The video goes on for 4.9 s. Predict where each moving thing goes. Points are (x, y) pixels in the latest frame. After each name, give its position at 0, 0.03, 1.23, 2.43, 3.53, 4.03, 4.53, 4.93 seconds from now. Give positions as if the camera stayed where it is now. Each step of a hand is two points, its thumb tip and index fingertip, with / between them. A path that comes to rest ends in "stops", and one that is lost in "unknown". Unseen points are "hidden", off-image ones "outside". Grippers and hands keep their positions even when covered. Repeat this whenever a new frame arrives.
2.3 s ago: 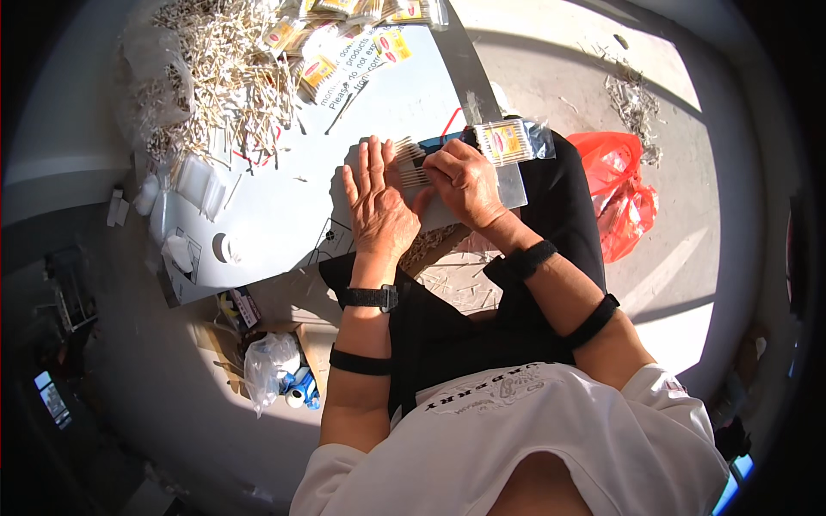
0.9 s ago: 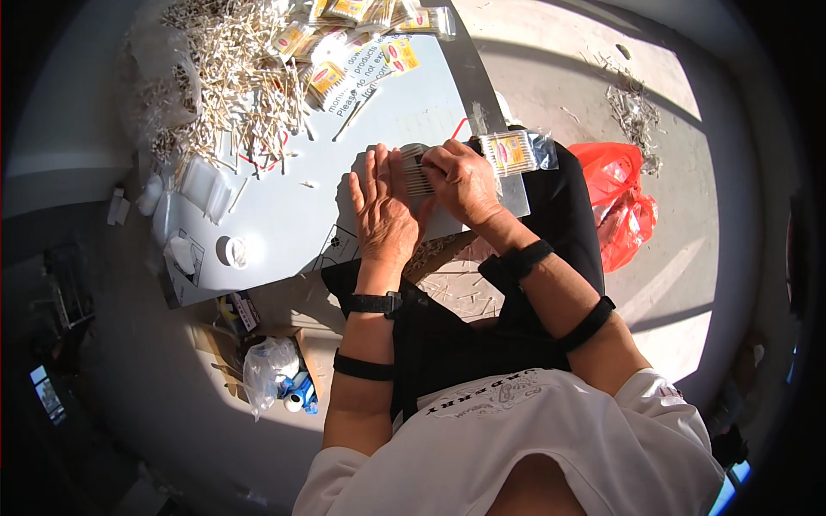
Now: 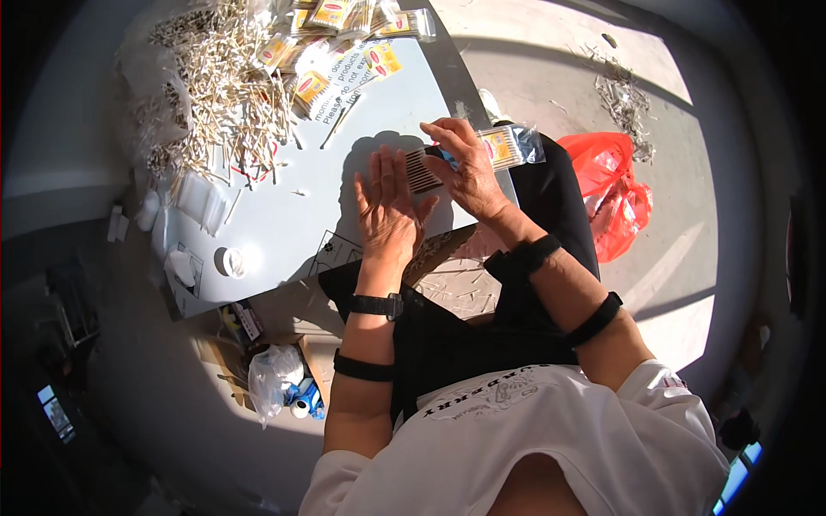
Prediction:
clear cotton swab packet with yellow label: (505, 147) (505, 147) (505, 147) (489, 149) (487, 149) (499, 147) stops
row of wooden cotton swabs: (419, 170) (423, 169) (415, 172) hidden (457, 156) (467, 154) (482, 151) hidden
right hand: (427, 162)/(425, 129) (427, 152)/(429, 118) (430, 187)/(412, 154) (492, 129)/(491, 112) (512, 120)/(490, 125) (505, 122)/(487, 126) stops

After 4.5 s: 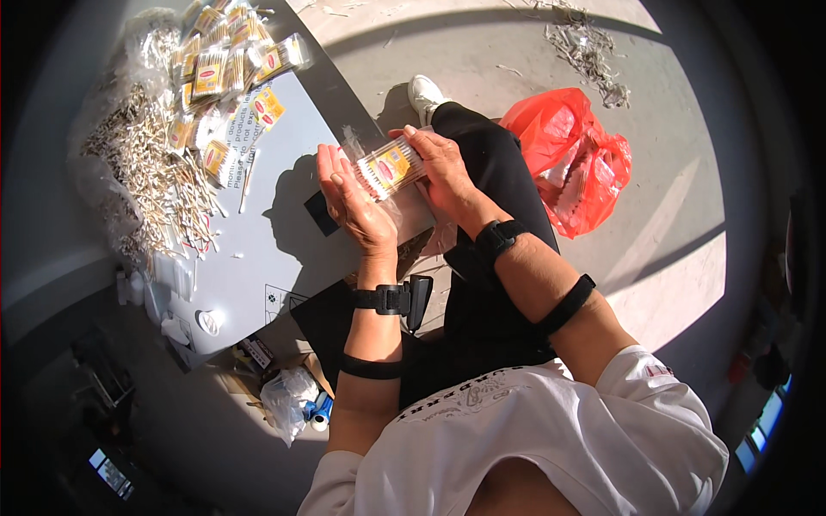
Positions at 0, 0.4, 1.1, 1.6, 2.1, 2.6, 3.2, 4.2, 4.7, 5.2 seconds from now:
clear cotton swab packet with yellow label: (392, 165) (393, 166) (391, 168) (406, 159) (364, 183) (378, 171) stops
single wooden cotton swab: (248, 182) (248, 182) (248, 182) (248, 182) (248, 182) (258, 162) (285, 220) hidden hidden hidden
left hand: (333, 175)/(324, 146) (333, 174)/(322, 148) (329, 173)/(323, 149) (310, 203)/(299, 187) (318, 203)/(302, 192) (257, 193)/(247, 190) (231, 204)/(222, 211) (225, 193)/(215, 197) (221, 219)/(220, 222) (275, 225)/(273, 223)
right hand: (406, 127)/(390, 136) (406, 127)/(390, 140) (406, 127)/(390, 141) (437, 122)/(435, 122) (380, 165)/(375, 153) (279, 152)/(264, 137) (312, 210)/(303, 202) (318, 219)/(297, 194) (314, 222)/(299, 210) (302, 205)/(300, 190)

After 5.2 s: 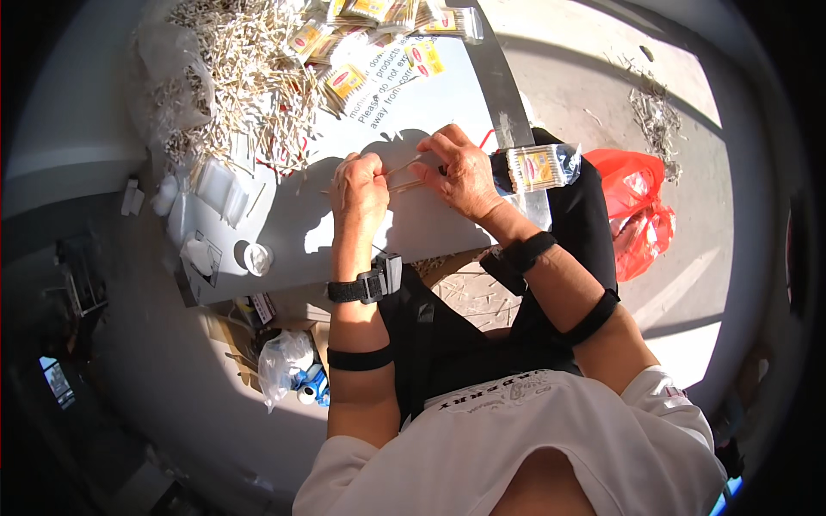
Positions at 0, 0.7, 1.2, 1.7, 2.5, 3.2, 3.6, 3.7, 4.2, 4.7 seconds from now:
left hand: (375, 176)/(375, 174) (297, 177)/(285, 162) (331, 174)/(332, 168) (295, 164)/(291, 164) (296, 162)/(293, 171) (319, 171)/(321, 170) (304, 163)/(305, 165) (305, 166)/(305, 168) (307, 147)/(309, 136) (305, 130)/(307, 123)
right hand: (422, 167)/(425, 152) (419, 180)/(418, 163) (422, 181)/(421, 165) stops

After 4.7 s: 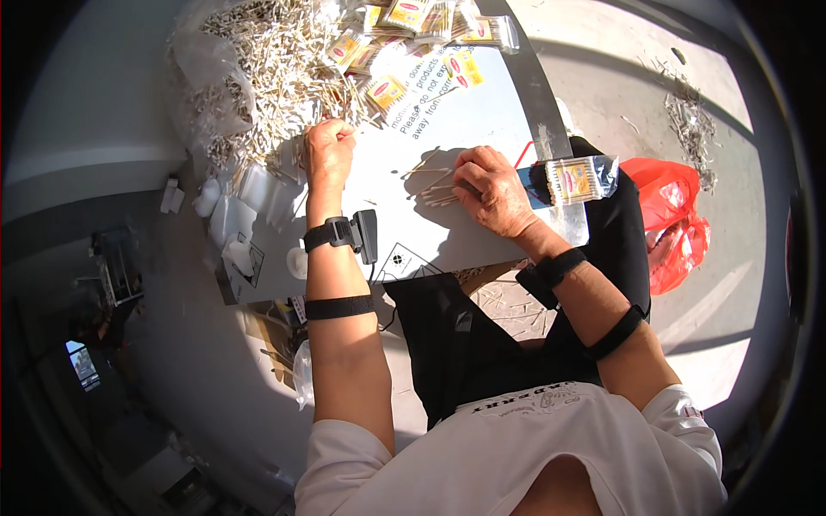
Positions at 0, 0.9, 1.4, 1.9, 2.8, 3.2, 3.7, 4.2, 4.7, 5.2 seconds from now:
row of wooden cotton swabs: (440, 193) (448, 187) (455, 183) (462, 181) (465, 195) (468, 188) (478, 183) (476, 187) (484, 187) (484, 186)
left hand: (349, 139)/(351, 132) (414, 166)/(415, 162) (422, 177)/(406, 153) (440, 174)/(407, 145) (428, 189)/(397, 163) (470, 197)/(428, 156) (490, 206)/(452, 157) (456, 175)/(426, 145) (498, 216)/(464, 166) (497, 213)/(465, 166)
right hand: (462, 191)/(464, 182) (478, 173)/(470, 159) (475, 151)/(464, 132) (479, 149)/(472, 128) (497, 169)/(491, 144) (486, 164)/(482, 146) (491, 158)/(485, 141) (502, 156)/(494, 134) (511, 186)/(509, 181) (505, 203)/(504, 199)

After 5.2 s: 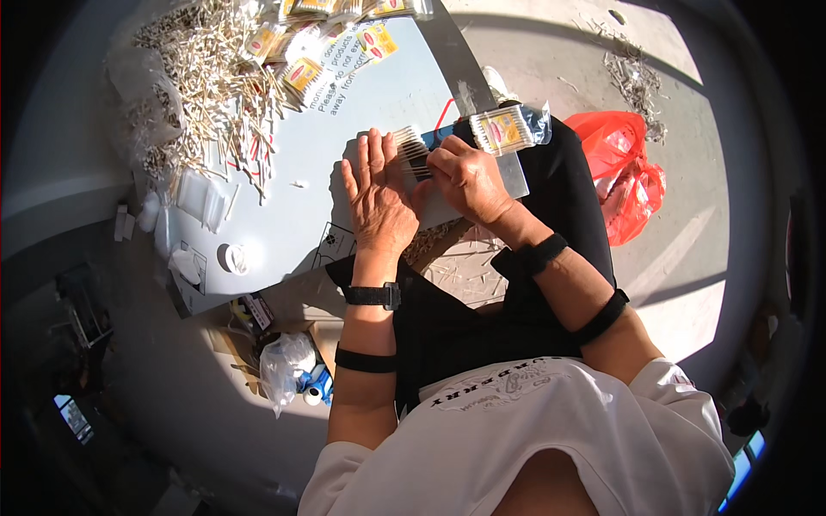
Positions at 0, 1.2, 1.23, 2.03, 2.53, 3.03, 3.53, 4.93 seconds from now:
right hand: (435, 167)/(432, 163) (426, 144)/(422, 140) (425, 143)/(422, 140) (422, 148)/(418, 136) (421, 140)/(422, 128) (424, 140)/(422, 129) (434, 129)/(428, 118) (432, 174)/(413, 131)

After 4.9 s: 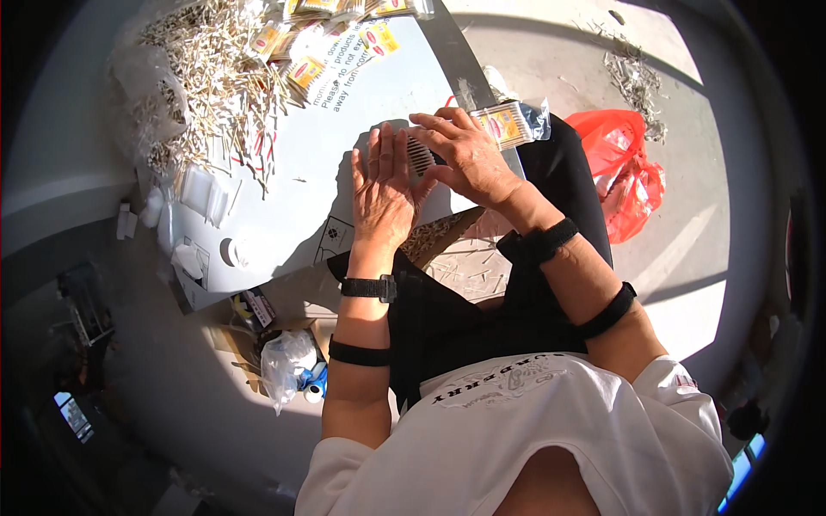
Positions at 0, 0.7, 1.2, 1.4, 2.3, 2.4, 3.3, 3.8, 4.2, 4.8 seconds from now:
right hand: (433, 170)/(414, 127) (428, 167)/(413, 140) (428, 151)/(425, 144) (429, 134)/(425, 138) (425, 139)/(420, 130) (426, 135)/(417, 122) (428, 157)/(421, 137) (435, 132)/(441, 126) (437, 123)/(434, 118) (423, 147)/(424, 141)

